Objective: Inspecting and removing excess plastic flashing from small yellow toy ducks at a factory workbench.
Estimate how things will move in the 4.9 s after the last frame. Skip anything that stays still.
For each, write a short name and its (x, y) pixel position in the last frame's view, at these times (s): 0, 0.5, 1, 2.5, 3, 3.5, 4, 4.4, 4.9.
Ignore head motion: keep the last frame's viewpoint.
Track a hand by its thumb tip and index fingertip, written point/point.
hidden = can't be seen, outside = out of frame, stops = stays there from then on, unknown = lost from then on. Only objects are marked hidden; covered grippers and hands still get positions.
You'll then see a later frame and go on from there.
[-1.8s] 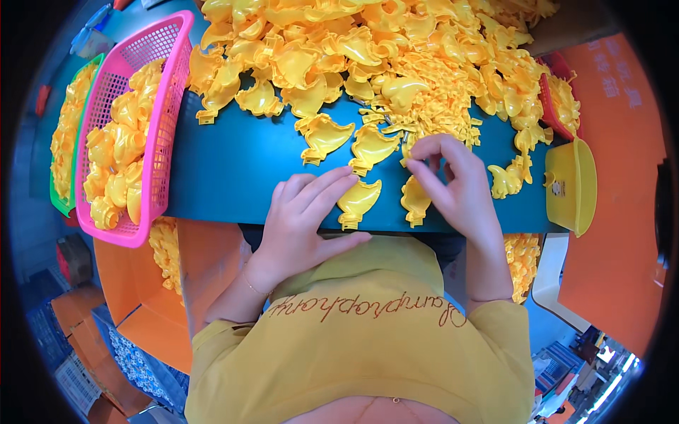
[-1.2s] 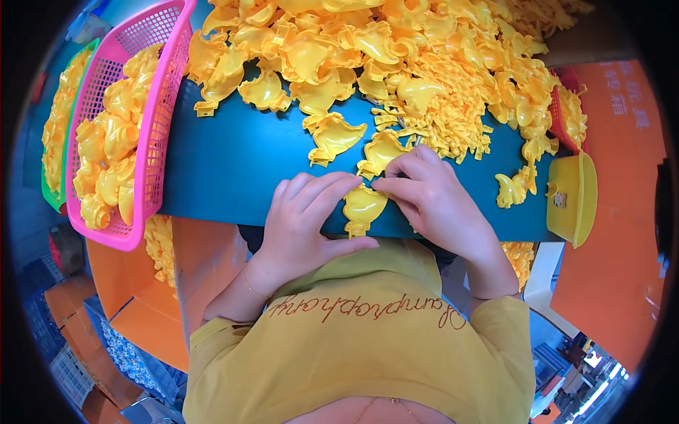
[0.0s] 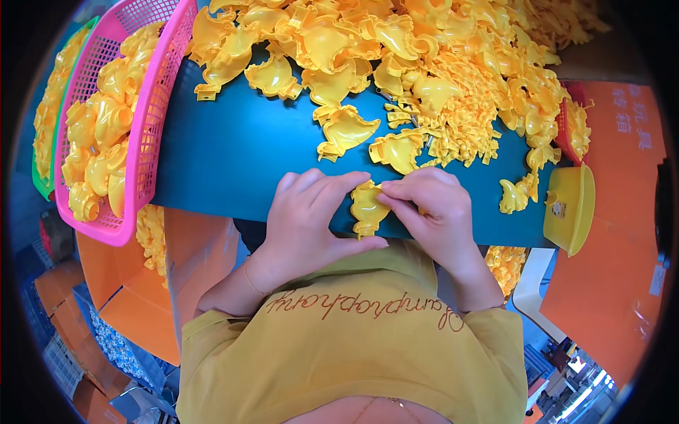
yellow duck half shell: (368, 208) (369, 207) (373, 207) (374, 206) (375, 207) (246, 156) (225, 147) stops
yellow duck half shell: (345, 130) (345, 130) (345, 130) (345, 130) (345, 130) (345, 130) (345, 130) (351, 161) (364, 198)
small metal spring: hidden hidden hidden hidden hidden (219, 129) (204, 129) stops
small metal spring: hidden hidden hidden hidden hidden hidden hidden (401, 146) (364, 174)
left hand: (377, 243)/(366, 180) (378, 243)/(367, 180) (375, 245)/(368, 180) (375, 245)/(369, 176) (374, 245)/(371, 184) (271, 193)/(232, 143) (314, 185)/(320, 152) (335, 208)/(343, 189) (349, 236)/(353, 213)
right hand: (386, 198)/(389, 190) (393, 210)/(381, 194) (438, 152)/(431, 142) (392, 191)/(385, 185) (374, 180)/(367, 171) (390, 100)/(393, 94) (395, 112)/(401, 99) (408, 152)/(402, 140) (375, 180)/(368, 173)

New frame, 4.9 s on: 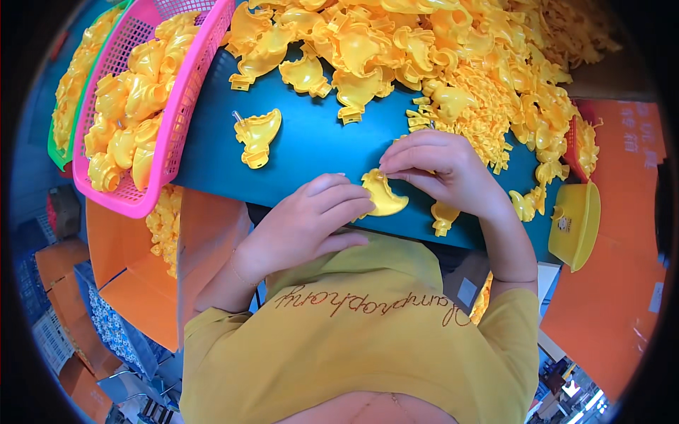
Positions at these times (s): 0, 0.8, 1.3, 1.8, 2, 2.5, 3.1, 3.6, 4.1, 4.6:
yellow duck half shell: (382, 195) (385, 191) (381, 189) (380, 188) (378, 186) (377, 186) (374, 182) (277, 150) stops
yellow duck half shell: (419, 149) (419, 149) (419, 149) (419, 149) (419, 149) (419, 149) (419, 149) (422, 154) (406, 197) (389, 189)
small metal spring: (383, 173) (383, 168) (384, 165) (380, 163) (376, 160) (374, 160) (372, 157) (267, 125) stops
left hand: (364, 231)/(370, 209) (371, 225)/(376, 208) (368, 219)/(372, 207) (371, 216)/(377, 203) (370, 214)/(375, 201) (373, 213)/(378, 199) (374, 211)/(379, 198) (287, 172)/(282, 158) (386, 229)/(401, 205) (376, 226)/(382, 205)
right hand: (393, 179)/(387, 171) (400, 182)/(389, 175) (431, 125)/(428, 115) (425, 124)/(428, 120) (425, 124)/(428, 121) (410, 185)/(413, 179) (400, 199)/(390, 182) (447, 156)/(450, 143) (436, 139)/(433, 127) (434, 146)/(428, 133)

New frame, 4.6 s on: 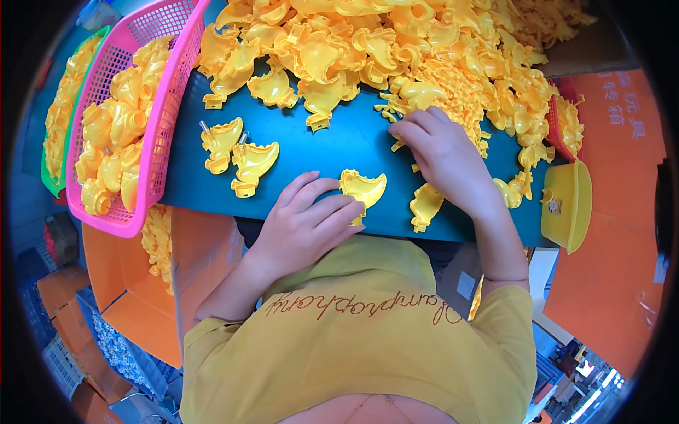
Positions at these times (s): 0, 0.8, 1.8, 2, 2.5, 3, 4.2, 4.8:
small metal spring: hidden hidden (403, 130) (403, 130) (403, 130) (396, 128) (360, 162) (360, 165)
small yellow plastic lever: (398, 145) hidden (366, 170) (365, 174) hidden hidden hidden hidden
right hand: (408, 143)/(401, 131) (389, 175)/(367, 155) (376, 184)/(374, 172) (374, 186)/(372, 174) (399, 168)/(390, 155) (401, 133)/(406, 129) (374, 182)/(360, 169) (367, 183)/(375, 175)

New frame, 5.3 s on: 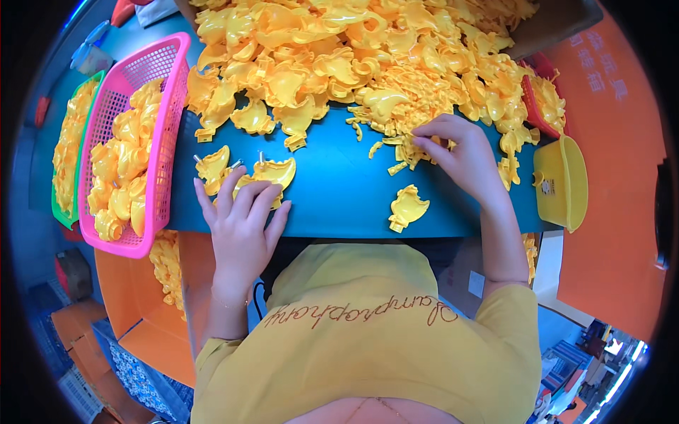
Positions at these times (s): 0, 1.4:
yellow duck half shell: (408, 208) (360, 208)
left hand: (288, 206)/(278, 189) (355, 236)/(368, 220)
right hand: (416, 142)/(416, 136) (377, 210)/(378, 201)

